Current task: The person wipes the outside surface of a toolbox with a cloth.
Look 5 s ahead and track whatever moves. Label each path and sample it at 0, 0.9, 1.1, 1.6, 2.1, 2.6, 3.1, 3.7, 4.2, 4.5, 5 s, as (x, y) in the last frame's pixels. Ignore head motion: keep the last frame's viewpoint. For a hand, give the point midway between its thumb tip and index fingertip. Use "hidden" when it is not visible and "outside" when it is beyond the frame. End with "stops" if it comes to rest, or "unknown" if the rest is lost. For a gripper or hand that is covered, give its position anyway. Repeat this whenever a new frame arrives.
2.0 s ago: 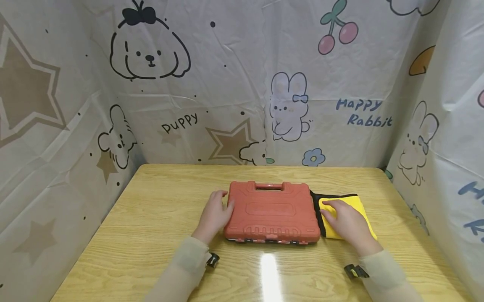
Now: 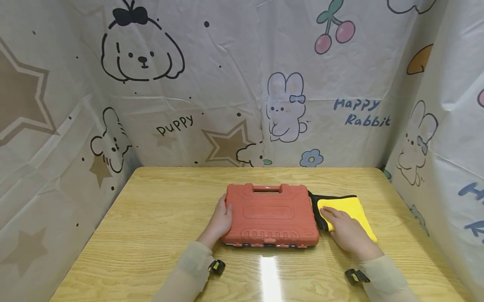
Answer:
yellow cloth with black trim: (345, 216) (343, 214) (344, 211) (340, 207) (326, 195) (312, 186) (291, 182) (259, 175) (255, 181) (253, 183) (250, 184)
right hand: (317, 218) (320, 212) (324, 211) (332, 197) (322, 180) (301, 171) (274, 170) (240, 181) (232, 190) (229, 188) (227, 189)

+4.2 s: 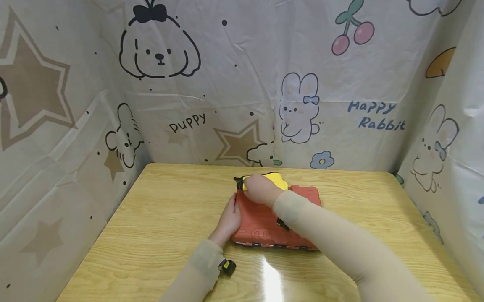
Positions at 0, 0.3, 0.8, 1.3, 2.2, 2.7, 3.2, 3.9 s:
yellow cloth with black trim: (267, 181) (265, 182) (262, 184) (263, 193) (270, 218) (273, 226) (273, 216) (273, 192)
right hand: (242, 189) (240, 187) (237, 188) (238, 203) (243, 230) (244, 240) (248, 227) (250, 202)

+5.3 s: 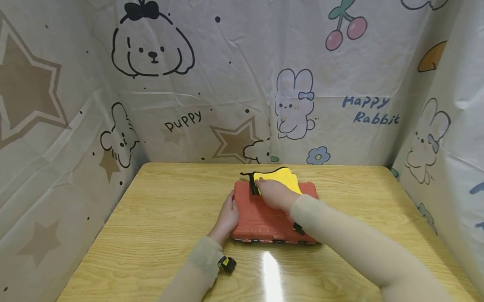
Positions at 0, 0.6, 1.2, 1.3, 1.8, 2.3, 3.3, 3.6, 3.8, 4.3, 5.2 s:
yellow cloth with black trim: (277, 182) (279, 196) (284, 215) (285, 218) (290, 225) (291, 215) (291, 190) (291, 187) (292, 185) (293, 179) (295, 183)
right hand: (252, 186) (256, 204) (260, 227) (261, 230) (266, 237) (267, 224) (268, 198) (269, 194) (268, 190) stops

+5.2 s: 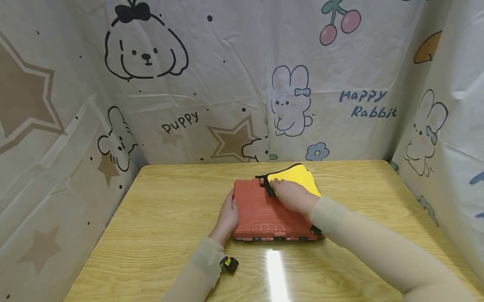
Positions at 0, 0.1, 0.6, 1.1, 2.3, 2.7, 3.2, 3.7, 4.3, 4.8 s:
yellow cloth with black trim: (293, 180) (294, 181) (298, 200) (303, 217) (307, 214) (307, 201) (308, 186) (309, 178) (310, 175) (311, 180)
right hand: (267, 186) (269, 187) (275, 209) (280, 227) (285, 225) (286, 210) (285, 193) (287, 182) (287, 177) (291, 183)

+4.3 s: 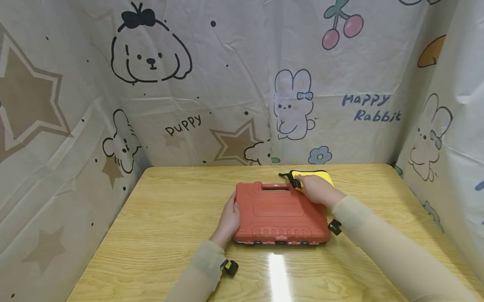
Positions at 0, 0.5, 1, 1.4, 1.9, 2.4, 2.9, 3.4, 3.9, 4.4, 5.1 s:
yellow cloth with black trim: (312, 179) (313, 183) (315, 191) (320, 204) (326, 221) (329, 232) (331, 236) (346, 234) (346, 192) (323, 171) (286, 166)
right hand: (290, 180) (293, 186) (296, 197) (302, 213) (309, 234) (313, 246) (313, 249) (328, 214) (337, 172) (311, 153) (275, 149)

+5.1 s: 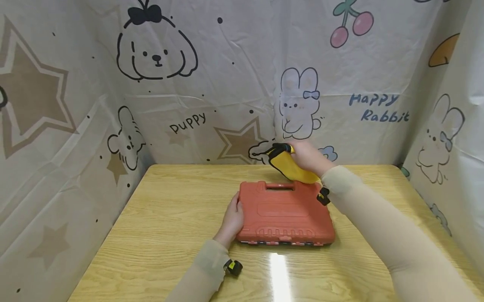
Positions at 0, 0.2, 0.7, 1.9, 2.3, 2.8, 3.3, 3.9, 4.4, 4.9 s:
yellow cloth with black trim: (291, 165) (281, 166) (257, 171) (260, 177) (267, 178) (275, 179) (283, 179) (291, 178) (300, 177) (311, 177)
right hand: (280, 148) (269, 154) (249, 166) (252, 175) (259, 177) (268, 176) (275, 177) (284, 175) (293, 175) (303, 175)

